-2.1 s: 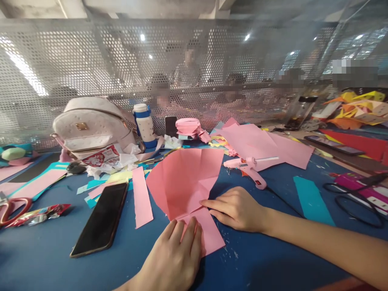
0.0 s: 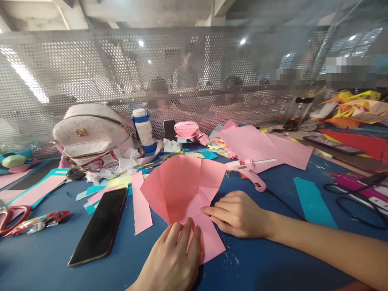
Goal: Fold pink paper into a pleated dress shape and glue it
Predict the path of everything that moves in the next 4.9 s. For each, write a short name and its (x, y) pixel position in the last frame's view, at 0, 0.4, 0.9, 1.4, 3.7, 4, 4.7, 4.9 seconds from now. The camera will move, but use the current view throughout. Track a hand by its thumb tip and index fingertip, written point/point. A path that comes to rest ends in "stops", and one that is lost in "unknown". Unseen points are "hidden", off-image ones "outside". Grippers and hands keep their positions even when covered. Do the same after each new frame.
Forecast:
pink folded paper dress: (187, 205) (187, 204) (187, 204) (187, 205) (185, 206) (182, 224) (190, 212) (192, 206)
left hand: (192, 243)/(198, 227) (192, 242)/(199, 227) (192, 243)/(199, 228) (193, 243)/(198, 228) (194, 243)/(195, 228) (196, 244)/(197, 235) (192, 242)/(198, 228) (188, 248)/(184, 252)
right hand: (214, 216)/(205, 211) (237, 215)/(240, 224) (239, 209)/(218, 188) (182, 156)/(170, 155) (148, 198)/(139, 198) (162, 222)/(149, 217) (214, 178)/(193, 173) (216, 165)/(197, 163)

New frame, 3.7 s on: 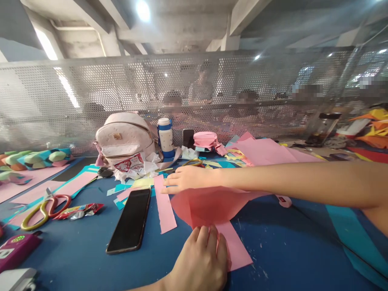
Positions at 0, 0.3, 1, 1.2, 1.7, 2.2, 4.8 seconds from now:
pink folded paper dress: (212, 212) (213, 227) (220, 217) (224, 210) (224, 204) (191, 186) (146, 150)
left hand: (222, 250)/(221, 235) (223, 251)/(223, 242) (220, 248)/(226, 235) (225, 248)/(219, 253) (205, 225)/(206, 200) (177, 172)/(178, 174) (144, 156)/(141, 149)
right hand: (179, 200)/(170, 199) (203, 220)/(188, 215) (245, 187)/(223, 180) (244, 175)/(225, 172) (243, 167)/(228, 167) (249, 152)/(233, 133) (182, 162)/(175, 159)

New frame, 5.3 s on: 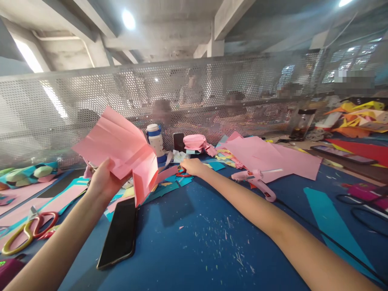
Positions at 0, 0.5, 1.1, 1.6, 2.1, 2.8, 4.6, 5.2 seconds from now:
pink folded paper dress: (128, 157) (126, 155) (126, 156) (127, 156) (135, 160) (150, 167) (190, 205) (191, 205)
red and yellow scissors with dark blades: (181, 171) (180, 169) (179, 156) (179, 147) (172, 180) (186, 176) stops
right hand: (183, 173)/(183, 168) (183, 170)/(182, 165) (181, 155)/(184, 154) (183, 150)/(184, 148) (174, 183)/(172, 182) (274, 201)/(279, 198) (275, 222)/(268, 219) (224, 219)/(227, 223)

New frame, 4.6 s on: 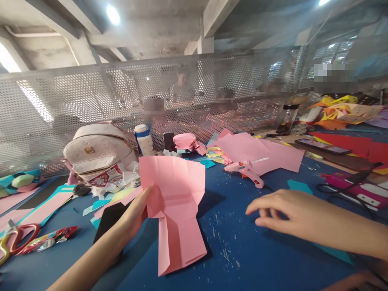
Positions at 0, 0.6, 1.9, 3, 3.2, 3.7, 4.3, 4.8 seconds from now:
pink folded paper dress: (176, 206) (176, 207) (174, 203) (172, 204) (173, 200) (175, 205) (174, 191) (178, 197)
left hand: (159, 185)/(164, 188) (148, 189)/(143, 178) (199, 237)/(196, 225) (192, 234)/(195, 237) (192, 233)/(194, 236) (193, 241)/(192, 231) (108, 178)/(114, 169) (176, 215)/(163, 186)
right hand: (257, 217)/(252, 215) (211, 218)/(214, 221) (206, 209)/(198, 208) (198, 214)/(197, 213) (197, 214)/(197, 214) (198, 212)/(182, 211) (189, 193)/(194, 190) (190, 197)/(192, 202)

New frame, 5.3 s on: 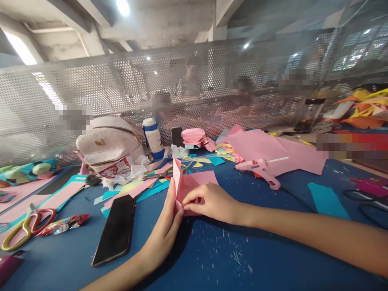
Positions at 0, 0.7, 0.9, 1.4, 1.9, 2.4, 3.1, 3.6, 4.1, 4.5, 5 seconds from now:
pink folded paper dress: (188, 188) (191, 193) (190, 192) (192, 193) (193, 195) (193, 198) (191, 200) (195, 203) (196, 199) (197, 197) (194, 204)
left hand: (182, 210)/(173, 183) (181, 212)/(183, 188) (181, 213)/(185, 190) (179, 214)/(186, 191) (180, 215)/(191, 194) (178, 215)/(189, 194) (179, 213)/(179, 187) (179, 214)/(184, 189) (180, 216)/(188, 192) (179, 215)/(189, 193) (182, 213)/(193, 199)
right hand: (187, 207)/(182, 210) (184, 211)/(175, 211) (183, 211)/(176, 210) (184, 212)/(178, 211) (186, 214)/(185, 211) (187, 215)/(187, 214) (188, 203)/(191, 198) (180, 223)/(179, 224) (183, 217)/(177, 216) (183, 216)/(182, 216) (182, 211)/(184, 209)

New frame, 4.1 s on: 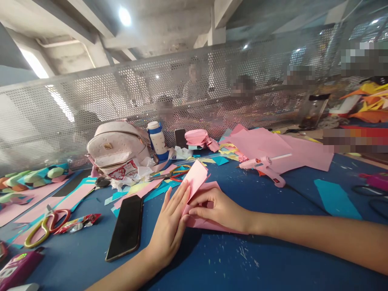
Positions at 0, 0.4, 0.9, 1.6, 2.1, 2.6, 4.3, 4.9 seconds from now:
pink folded paper dress: (200, 196) (201, 194) (198, 200) (199, 201) (207, 208) (209, 210) (217, 229) (209, 237)
left hand: (186, 212)/(192, 189) (185, 212)/(194, 191) (187, 209)/(197, 196) (187, 208)/(197, 195) (183, 206)/(196, 193) (183, 207)/(196, 190) (187, 212)/(192, 197) (183, 198)/(187, 201)
right hand: (189, 212)/(183, 212) (189, 211)/(188, 211) (187, 206)/(190, 204) (184, 200)/(188, 202) (187, 195)/(193, 198) (189, 191)/(194, 194) (195, 229)/(192, 235) (203, 201)/(197, 185)

